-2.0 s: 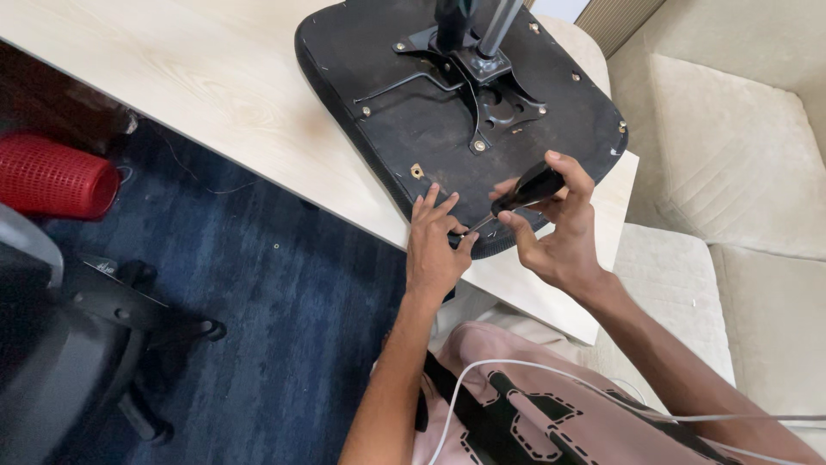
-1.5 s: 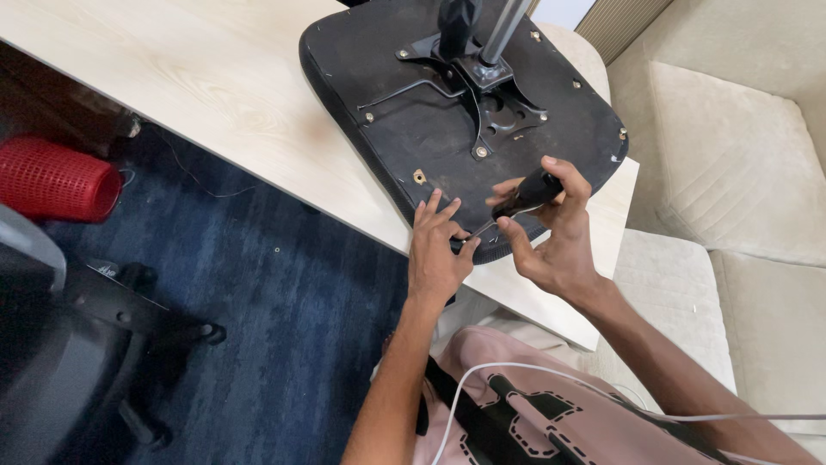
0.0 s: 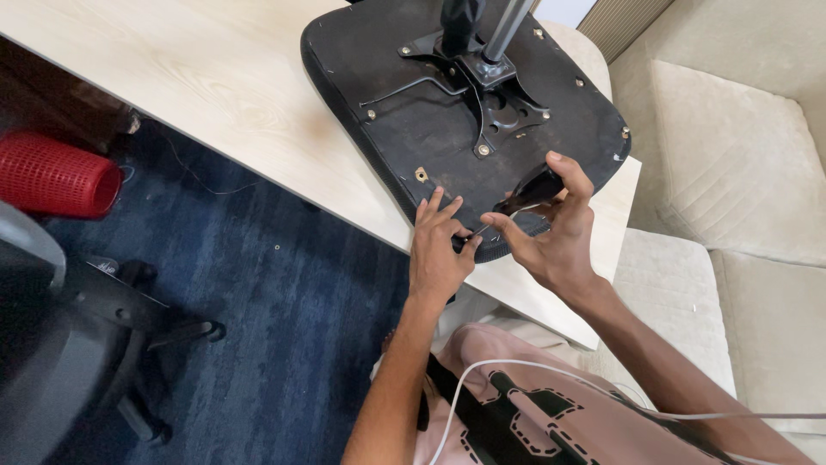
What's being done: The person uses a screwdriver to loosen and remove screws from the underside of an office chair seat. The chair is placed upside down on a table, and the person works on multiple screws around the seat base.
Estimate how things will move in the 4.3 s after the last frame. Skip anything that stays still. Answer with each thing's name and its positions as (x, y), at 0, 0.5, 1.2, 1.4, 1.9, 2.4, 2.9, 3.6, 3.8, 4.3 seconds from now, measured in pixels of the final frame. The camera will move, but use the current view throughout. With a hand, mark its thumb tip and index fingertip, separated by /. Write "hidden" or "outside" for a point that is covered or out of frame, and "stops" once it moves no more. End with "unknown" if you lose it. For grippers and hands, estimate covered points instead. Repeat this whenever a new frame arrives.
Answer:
right hand: (488, 216)/(551, 154) (487, 218)/(548, 152) (483, 221)/(533, 157) (493, 216)/(530, 153) (496, 215)/(535, 152) (502, 213)/(551, 149) (495, 215)/(548, 154) (500, 220)/(540, 158) (492, 218)/(541, 157) (506, 221)/(543, 162)

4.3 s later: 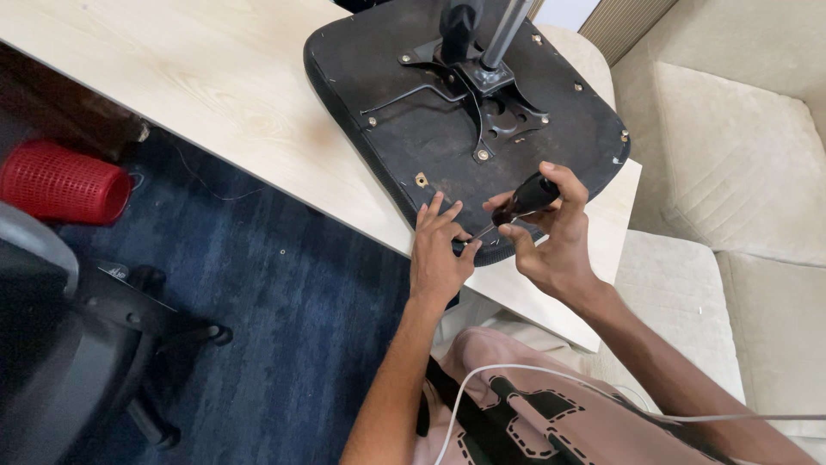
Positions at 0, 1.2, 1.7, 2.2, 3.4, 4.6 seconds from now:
right hand: (504, 224)/(539, 166) (493, 224)/(538, 165) (498, 223)/(544, 166) (502, 220)/(541, 165) (486, 218)/(537, 160) (497, 222)/(554, 157)

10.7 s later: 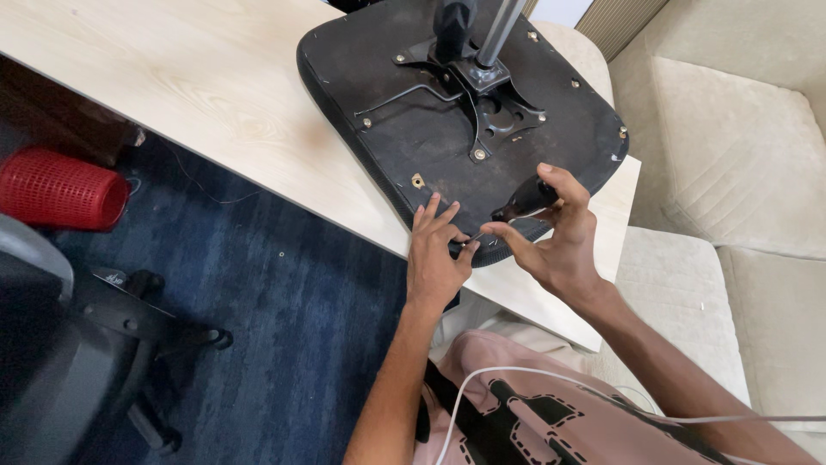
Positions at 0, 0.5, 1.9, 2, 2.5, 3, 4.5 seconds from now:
right hand: (491, 227)/(545, 167) (483, 223)/(528, 167) (495, 226)/(533, 168) (491, 225)/(530, 169) (488, 221)/(530, 163) (496, 223)/(532, 165) (490, 226)/(542, 163)

